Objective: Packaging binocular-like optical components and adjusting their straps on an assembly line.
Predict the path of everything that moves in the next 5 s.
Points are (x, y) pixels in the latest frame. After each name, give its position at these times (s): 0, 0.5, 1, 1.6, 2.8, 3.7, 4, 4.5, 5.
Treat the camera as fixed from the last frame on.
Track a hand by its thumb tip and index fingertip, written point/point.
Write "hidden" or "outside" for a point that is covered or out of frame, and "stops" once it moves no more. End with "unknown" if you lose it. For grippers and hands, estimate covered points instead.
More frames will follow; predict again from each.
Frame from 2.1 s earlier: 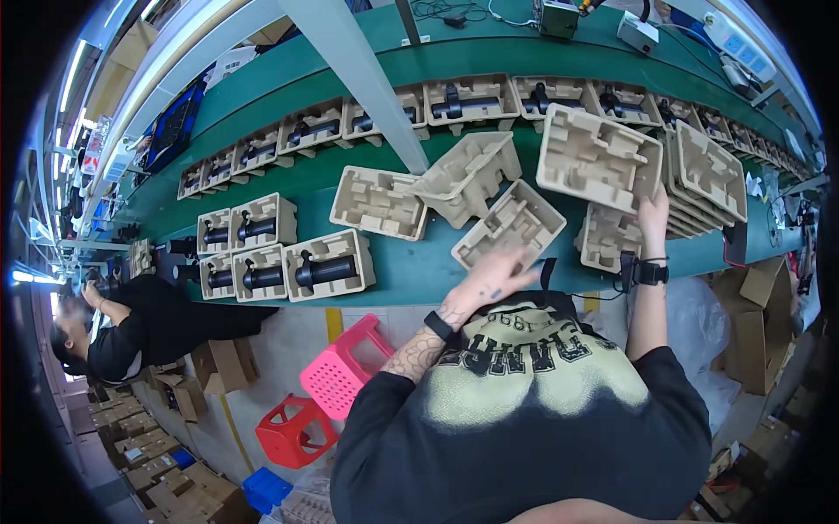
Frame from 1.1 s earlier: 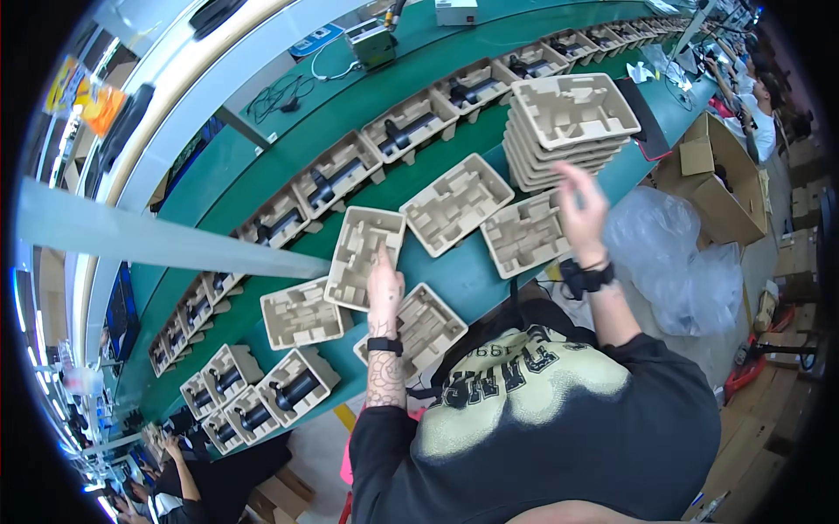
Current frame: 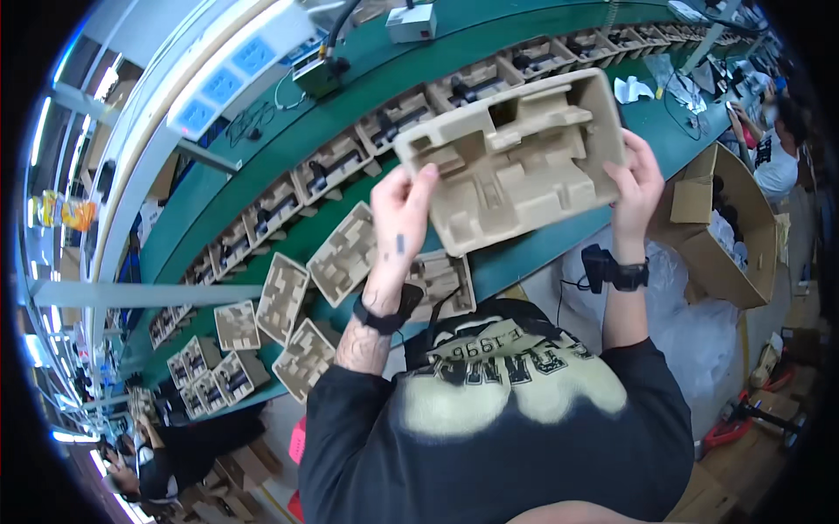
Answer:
stack of molded pulp trays: (511, 160) (481, 169) (470, 167) (442, 164) (439, 158) (417, 183) (414, 187) (416, 175) (420, 191)
empty molded pulp tray: hidden (613, 185) (596, 179) stops
empty molded pulp tray: hidden hidden hidden hidden hidden (511, 92) (503, 147) stops
left hand: (424, 162)/(427, 184) (418, 182)/(409, 180) (408, 167)/(397, 180) (370, 177)/(365, 189) (385, 185)/(368, 167) (372, 195)/(355, 192) (367, 210)/(362, 210) (354, 196)/(353, 200) (379, 225)/(368, 222)
right hand: (600, 158)/(601, 130) (627, 225)/(642, 219) (533, 158)/(533, 148) (521, 150)/(521, 130) (546, 170)/(547, 160) (558, 121)/(558, 106) (537, 157)/(543, 145) (477, 156)/(478, 134) (623, 198)/(639, 197)

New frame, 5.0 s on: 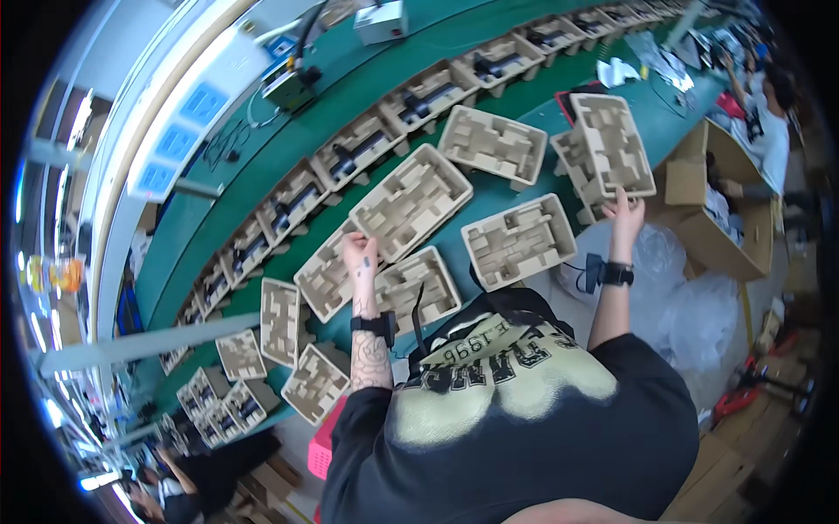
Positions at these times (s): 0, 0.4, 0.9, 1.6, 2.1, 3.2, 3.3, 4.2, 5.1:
stack of molded pulp trays: (410, 203) (404, 203) (411, 213) (371, 183) (320, 280) (339, 254) stops
pulp tray with black optical component: (246, 405) (246, 405) (246, 405) (246, 405) (246, 405) (246, 405) (246, 405) (263, 397) (249, 401)
pulp tray with black optical component: (224, 422) (224, 422) (224, 422) (224, 422) (224, 422) (224, 422) (226, 422) (233, 419) (244, 414)
left hand: (372, 240)/(361, 237) (366, 233)/(361, 236) (363, 240)/(364, 230) (335, 251)/(331, 254) (349, 323)/(356, 320) (245, 432)/(236, 430) (233, 422)/(219, 420) (216, 398)/(210, 396) (215, 401)/(209, 392)
right hand: (618, 189)/(634, 186) (454, 177)/(452, 163) (470, 184)/(465, 161) (515, 171)/(506, 144) (507, 236)/(493, 209) (275, 447)/(274, 439) (272, 427)/(272, 415) (292, 384)/(292, 372) (273, 397)/(275, 383)

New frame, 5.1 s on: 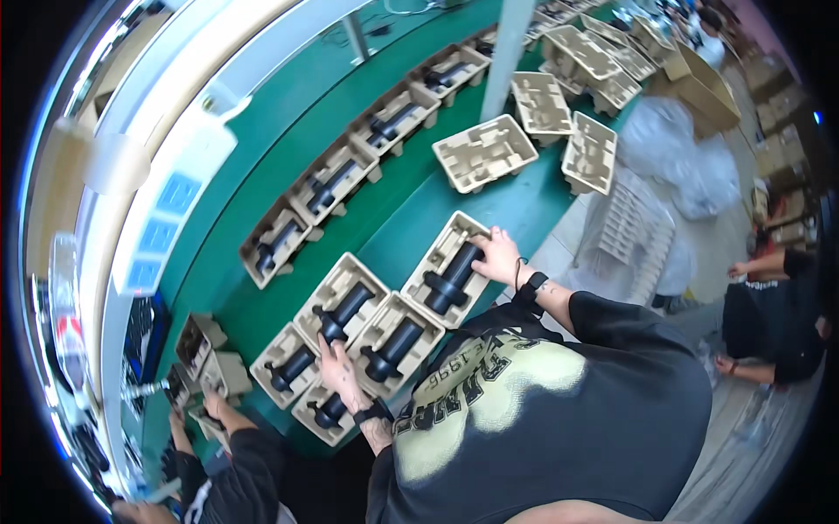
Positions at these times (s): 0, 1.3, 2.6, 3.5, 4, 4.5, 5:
empty molded pulp tray: (484, 153) (429, 189) (463, 170) stops
empty molded pulp tray: (590, 152) (537, 189) (554, 180) stops
stack of molded pulp trays: (581, 52) (581, 52) (581, 52) (556, 101) stops
pulp tray with black optical component: (452, 270) (478, 253) stops
pulp tray with black optical component: (395, 346) (416, 325) stops
pulp tray with black optical component: (328, 410) (353, 384) stops
pulp tray with black optical component: (341, 304) hidden (380, 266) stops
pulp tray with black optical component: (287, 365) hidden (313, 339) stops
left hand: (337, 340)/(319, 333) (406, 243)/(399, 232) (579, 84)/(554, 86) (567, 148)/(549, 150) (604, 179)/(590, 188) (664, 242)/(664, 238) (679, 249)/(680, 239)
right hand: (478, 262)/(477, 239) (506, 239)/(500, 232) (663, 256)/(659, 254) (611, 82)/(604, 83) (616, 119)/(613, 125) (658, 125)/(656, 126) (685, 122)/(687, 123)

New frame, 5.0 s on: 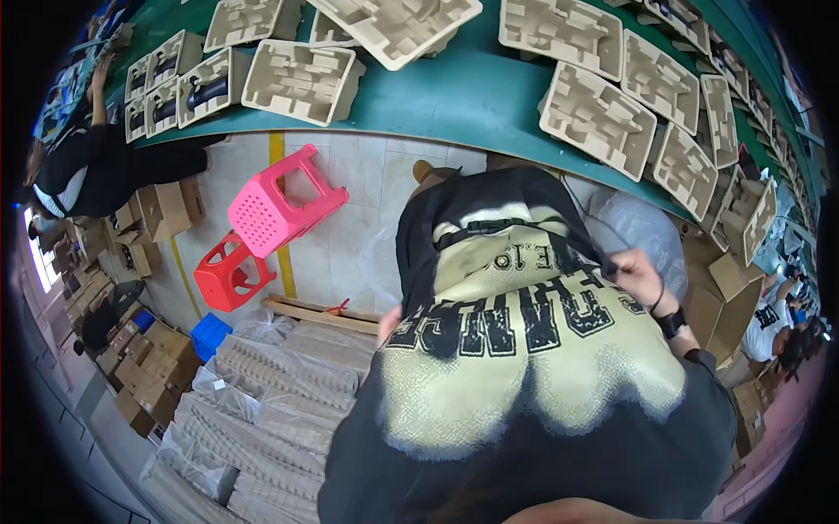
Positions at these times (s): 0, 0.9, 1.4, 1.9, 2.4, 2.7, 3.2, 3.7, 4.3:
left hand: (387, 305)/(408, 303) (445, 147)/(467, 142) (592, 171)/(579, 121) (565, 185)/(565, 163) (542, 179)/(547, 156) (546, 187)/(547, 156) (556, 191)/(539, 155) (556, 184)/(545, 155) (564, 189)/(568, 124)
right hand: (609, 272)/(612, 279) (517, 51)/(508, 91) (655, 3)/(658, 40) (699, 31)/(704, 83) (586, 182)/(584, 153) (579, 193)/(594, 173) (577, 182)/(598, 169) (578, 172)/(596, 166) (584, 157)/(592, 144)

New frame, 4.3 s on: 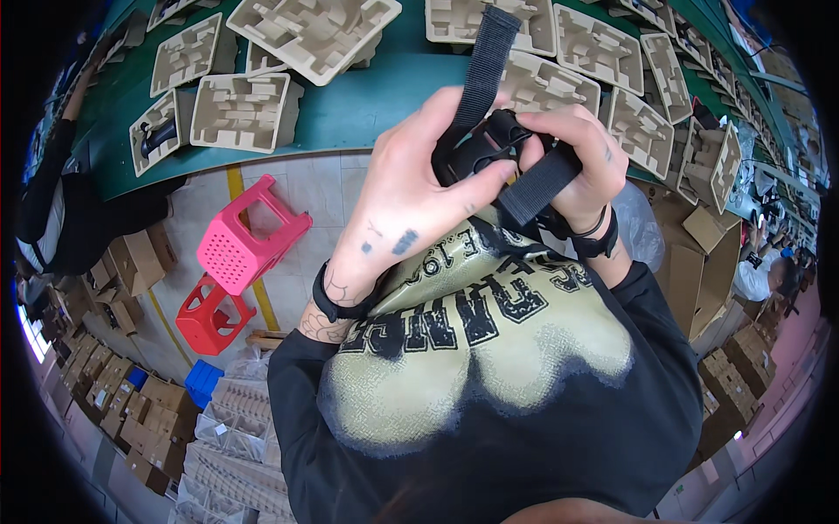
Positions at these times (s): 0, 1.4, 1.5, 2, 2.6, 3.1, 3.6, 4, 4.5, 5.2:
left hand: (504, 166)/(499, 100) (473, 153)/(479, 179) (478, 157)/(485, 178) (515, 213)/(515, 177) (508, 220)/(506, 166) (507, 207)/(511, 157) (510, 211)/(512, 158) (508, 210)/(514, 160) (487, 187)/(479, 175) (475, 178)/(463, 174)
right hand: (522, 131)/(526, 114) (527, 175)/(526, 187) (531, 175)/(528, 186) (528, 190)/(537, 195) (531, 189)/(536, 193) (533, 178)/(536, 182) (530, 180)/(543, 181) (522, 179)/(520, 168) (508, 166)/(509, 165) (498, 164)/(499, 164)

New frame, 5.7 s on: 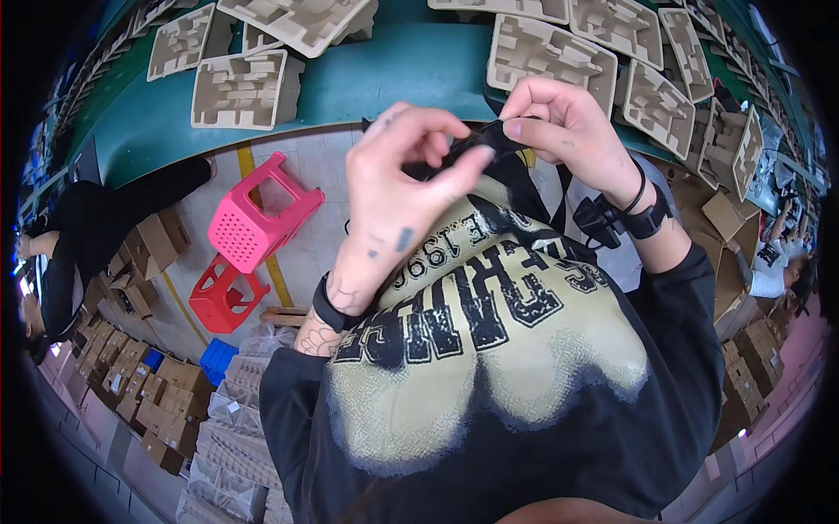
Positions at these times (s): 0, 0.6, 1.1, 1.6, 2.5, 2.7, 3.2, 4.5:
left hand: (476, 153)/(460, 140) (473, 144)/(457, 126) (470, 138)/(461, 131) (466, 145)/(455, 139) (485, 183)/(469, 171) (478, 184)/(465, 177) (455, 210)/(445, 201) (461, 243)/(447, 237)
right hand: (506, 125)/(507, 129) (494, 118)/(496, 124) (492, 120)/(494, 126) (494, 149)/(482, 122) (511, 195)/(497, 162) (504, 201)/(493, 171) (478, 220)/(475, 194) (482, 246)/(476, 215)

